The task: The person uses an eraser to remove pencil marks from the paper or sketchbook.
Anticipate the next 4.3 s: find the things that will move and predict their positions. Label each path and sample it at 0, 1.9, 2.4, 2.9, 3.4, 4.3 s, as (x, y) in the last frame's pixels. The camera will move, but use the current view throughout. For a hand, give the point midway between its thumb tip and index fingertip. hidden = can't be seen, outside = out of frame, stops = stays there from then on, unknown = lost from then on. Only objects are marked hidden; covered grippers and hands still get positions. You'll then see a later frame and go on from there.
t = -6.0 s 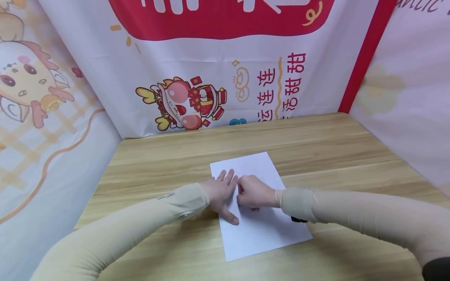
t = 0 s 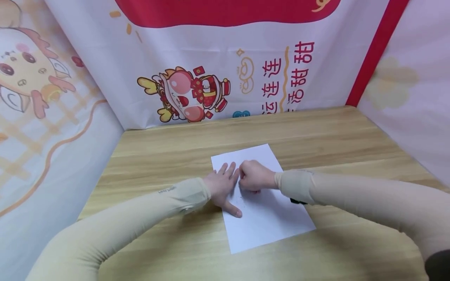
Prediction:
small white eraser: hidden hidden hidden (254, 186) (269, 168) hidden

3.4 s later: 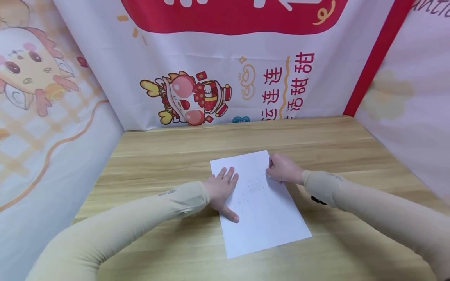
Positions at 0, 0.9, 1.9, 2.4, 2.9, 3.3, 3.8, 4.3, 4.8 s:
small white eraser: (268, 173) hidden hidden (259, 176) (262, 174) (263, 174) (263, 177) (266, 175) (272, 172)
right hand: (264, 171) (253, 181) (251, 180) (254, 177) (257, 172) (256, 174) (255, 178) (260, 177) (264, 174)

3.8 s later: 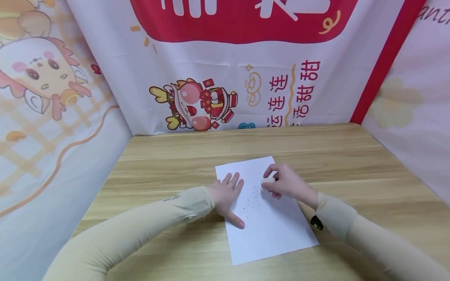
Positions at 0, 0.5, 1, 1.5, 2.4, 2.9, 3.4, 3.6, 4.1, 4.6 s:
small white eraser: (268, 182) (272, 180) (277, 177) (288, 175) (297, 164) (295, 166) stops
right hand: (260, 183) (265, 183) (270, 180) (280, 177) (289, 164) (291, 167) stops

